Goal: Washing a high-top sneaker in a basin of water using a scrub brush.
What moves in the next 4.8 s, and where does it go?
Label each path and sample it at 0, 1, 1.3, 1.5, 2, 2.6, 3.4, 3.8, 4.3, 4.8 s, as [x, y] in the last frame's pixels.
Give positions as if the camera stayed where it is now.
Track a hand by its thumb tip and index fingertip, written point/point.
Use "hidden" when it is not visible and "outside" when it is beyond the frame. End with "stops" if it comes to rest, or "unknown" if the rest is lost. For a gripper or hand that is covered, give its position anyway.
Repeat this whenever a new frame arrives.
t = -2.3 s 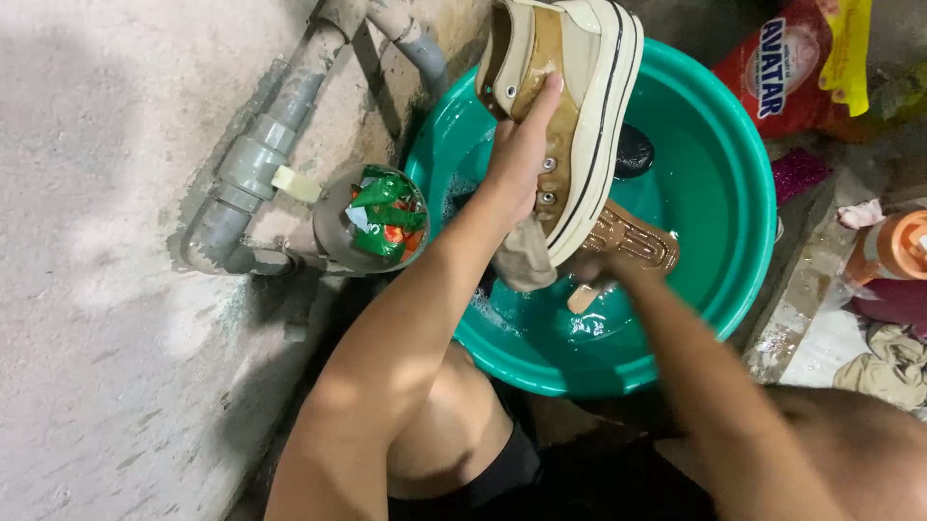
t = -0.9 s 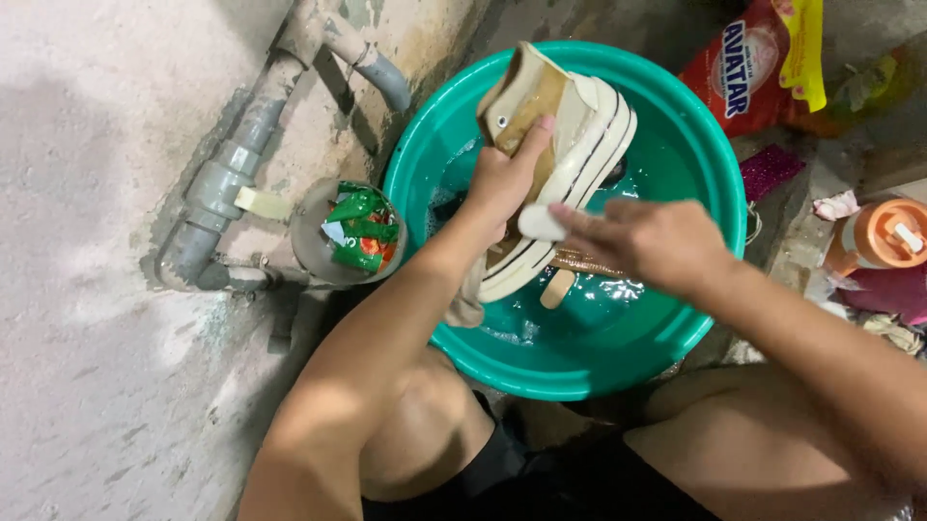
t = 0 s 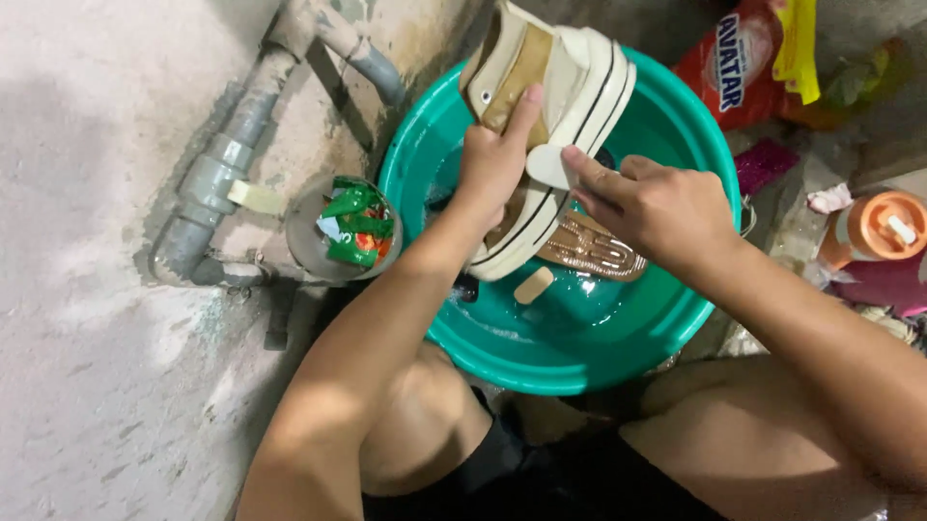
tan and cream high-top sneaker: [547, 130] [555, 142] [551, 144] [551, 144] [553, 143] [555, 154] [558, 163] [557, 160] [549, 167] [550, 158]
white scrub brush with grey grip: [577, 179] [598, 157] [598, 166] [606, 148] [605, 161] [564, 228] [596, 165] [562, 240] stops
left hand: [533, 92]/[534, 100] [553, 100]/[540, 134] [554, 98]/[538, 131] [557, 99]/[538, 132] [557, 98]/[541, 124] [556, 108]/[538, 138] [555, 97]/[541, 129] [559, 86]/[551, 128] [538, 105]/[531, 147] [543, 94]/[541, 135]
right hand: [580, 199]/[569, 154] [617, 186]/[619, 174] [612, 186]/[627, 187] [617, 171]/[606, 133] [614, 185]/[613, 166] [585, 241]/[563, 223] [606, 180]/[610, 171] [568, 248]/[546, 234] [590, 249]/[565, 236] [581, 251]/[561, 233]

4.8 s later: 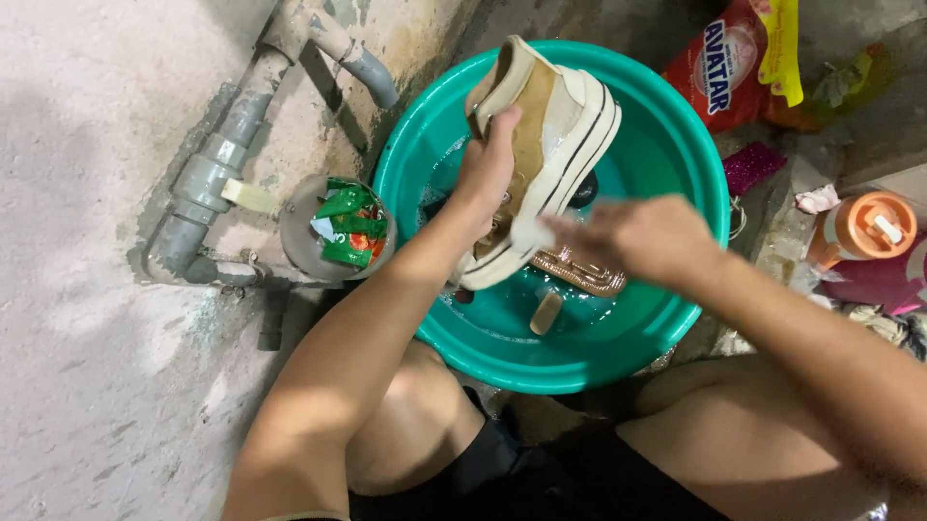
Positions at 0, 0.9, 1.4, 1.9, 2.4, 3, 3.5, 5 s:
tan and cream high-top sneaker: [539, 156] [535, 149] [535, 144] [530, 143] [530, 140] [536, 151] [542, 154] [549, 183]
white scrub brush with grey grip: [559, 237] [568, 192] [574, 181] [580, 180] [579, 177] [551, 235] [597, 179] [630, 147]
left hand: [530, 93]/[531, 134] [514, 100]/[517, 120] [515, 95]/[500, 129] [505, 86]/[521, 124] [503, 83]/[510, 136] [511, 96]/[520, 134] [532, 88]/[529, 130] [536, 122]/[537, 162]
right hand: [571, 247]/[551, 230] [574, 205]/[562, 168] [577, 194]/[571, 154] [584, 197]/[583, 159] [586, 190]/[579, 149] [562, 249]/[534, 212] [601, 198]/[586, 160] [630, 165]/[664, 179]

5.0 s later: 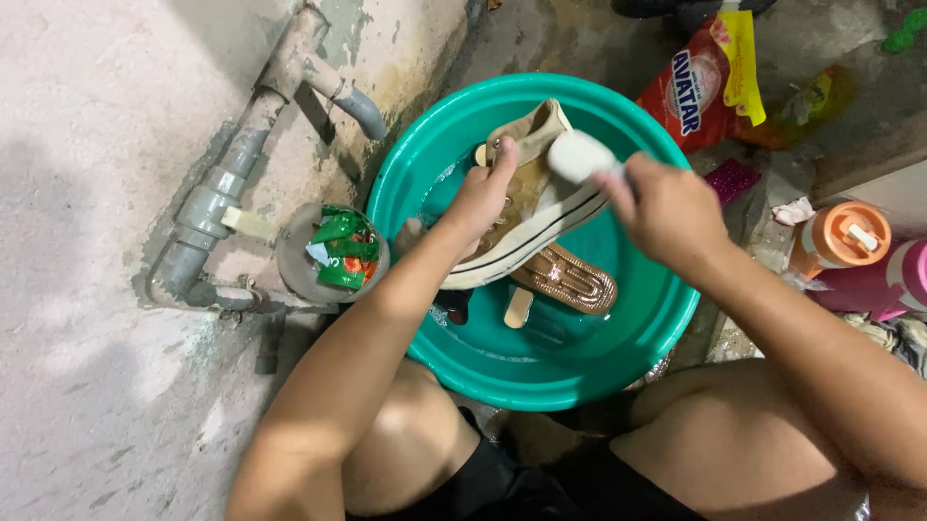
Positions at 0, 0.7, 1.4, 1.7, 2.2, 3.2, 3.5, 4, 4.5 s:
tan and cream high-top sneaker: [527, 203] [531, 210] [520, 200] [521, 192] [521, 184] [525, 142] [524, 170] stops
white scrub brush with grey grip: [600, 168] [585, 170] [572, 199] [567, 204] [572, 255] hidden hidden [647, 146] [559, 214]
left hand: [511, 147]/[517, 184] [518, 129]/[532, 154] [513, 116]/[535, 141] [515, 116]/[539, 142] [486, 117]/[507, 138] [516, 115]/[524, 133] [507, 119]/[517, 134] [510, 136]/[530, 139] [518, 135]/[527, 149]
right hand: [600, 183]/[633, 196] [592, 182]/[630, 191] [569, 213]/[603, 220] [569, 214]/[601, 211] [568, 264]/[590, 265] [560, 311]/[563, 304] [579, 276]/[590, 270] [658, 173]/[659, 154] [562, 223]/[574, 210]

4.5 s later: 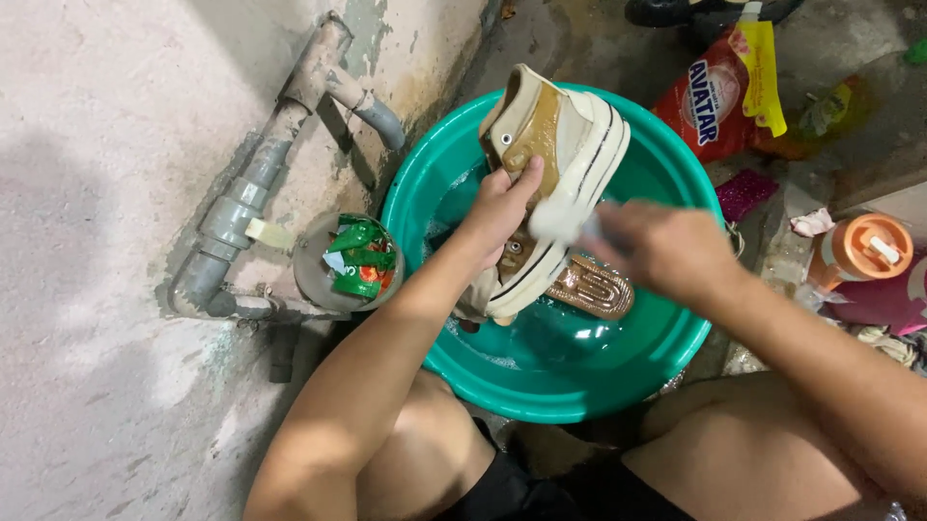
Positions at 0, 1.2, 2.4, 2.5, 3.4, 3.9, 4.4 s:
white scrub brush with grey grip: [582, 229] [609, 190] [622, 172] [580, 228] [617, 169] [580, 207] [576, 211]
left hand: [542, 148]/[549, 162] [531, 132]/[533, 152] [546, 155]/[539, 182] [541, 154]/[534, 180] [543, 147]/[536, 175] [533, 144]/[532, 162] [548, 151]/[542, 174]
right hand: [585, 238]/[597, 225] [617, 223]/[625, 199] [620, 195]/[652, 195] [591, 231]/[616, 222] [614, 190]/[645, 180] [577, 220]/[604, 211] [575, 228]/[595, 206]

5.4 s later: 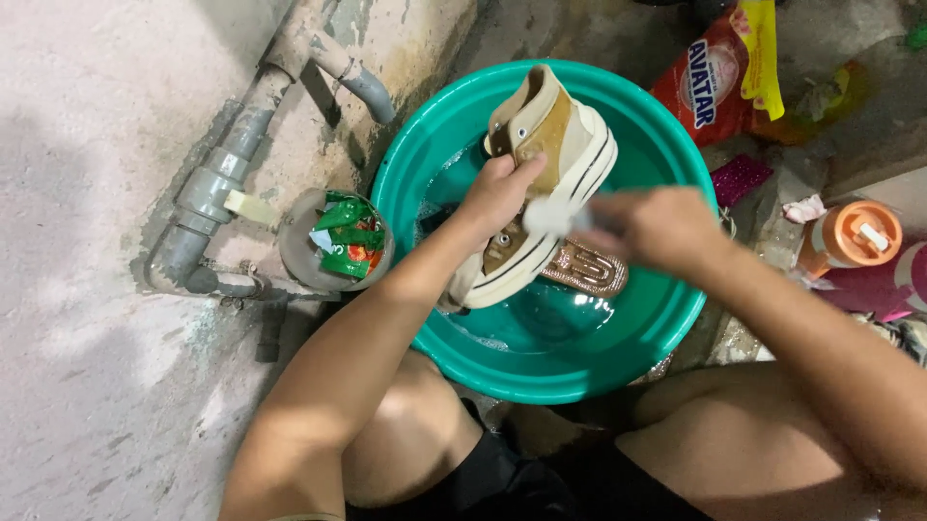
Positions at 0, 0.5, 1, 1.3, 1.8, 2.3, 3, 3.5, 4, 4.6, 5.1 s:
tan and cream high-top sneaker: [543, 185] [536, 175] [526, 166] [529, 167] [532, 150] [524, 151] [525, 157] [566, 158] [558, 159] [527, 155] [520, 140]
white scrub brush with grey grip: [574, 220] [558, 237] [556, 216] [552, 230] [569, 199] [615, 142] [633, 156] [688, 124] [673, 129] [622, 233] [520, 304]
left hand: [560, 149]/[554, 174] [559, 134]/[540, 143] [533, 126]/[517, 138] [527, 132]/[514, 136] [527, 123]/[515, 123] [524, 117]/[515, 127] [534, 126]/[520, 132] [574, 129]/[554, 141] [575, 183]/[544, 139] [543, 177]/[517, 131] [516, 134]/[517, 122]
right hand: [577, 238]/[592, 218] [561, 256]/[570, 228] [560, 235]/[587, 221] [555, 249]/[579, 232] [563, 219]/[601, 218] [603, 164]/[645, 166] [611, 186]/[654, 177] [652, 151]/[655, 150] [657, 146]/[654, 158] [633, 258]/[650, 236] [525, 307]/[527, 303]

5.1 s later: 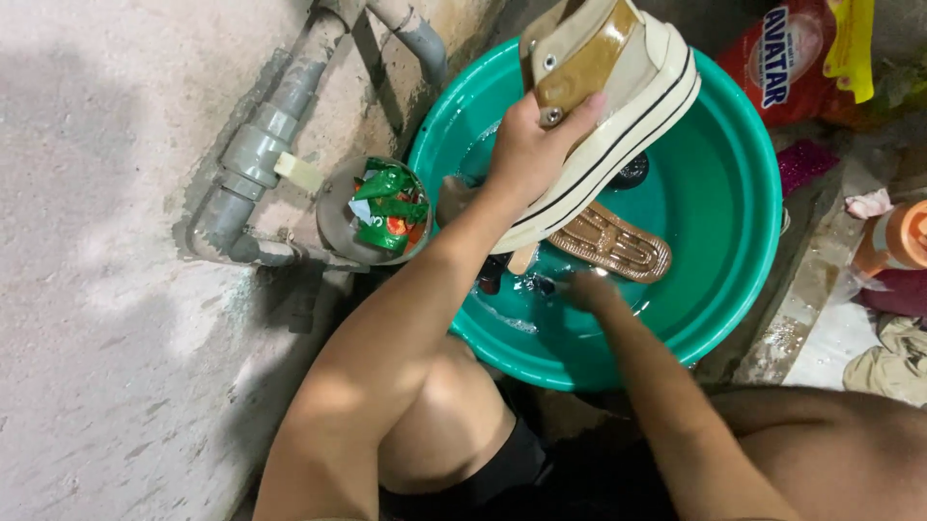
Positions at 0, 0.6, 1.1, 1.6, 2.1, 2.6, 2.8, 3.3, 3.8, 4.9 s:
tan and cream high-top sneaker: [597, 109] [570, 142] [605, 164] [609, 150] [608, 135] [600, 137] [607, 133] [609, 126] [625, 137] [621, 144]
white scrub brush with grey grip: [553, 285] [652, 202] [638, 202] [622, 218] [655, 159] [634, 172] [660, 145] [617, 193] [661, 166] [655, 177]
left hand: [598, 101]/[592, 88] [569, 80]/[554, 99] [638, 95]/[599, 139] [634, 88]/[590, 132] [631, 81]/[587, 121] [619, 78]/[579, 121] [631, 77]/[592, 118] [628, 79]/[596, 117] [659, 95]/[615, 137] [648, 93]/[605, 131]
right hand: [558, 289]/[560, 284] [650, 209]/[672, 198] [637, 219]/[636, 182] [632, 231]/[623, 204] [646, 195]/[650, 174] [644, 197]/[636, 167] [666, 166]/[659, 119] [607, 215]/[613, 162] [654, 176]/[703, 162] [643, 196]/[677, 188]

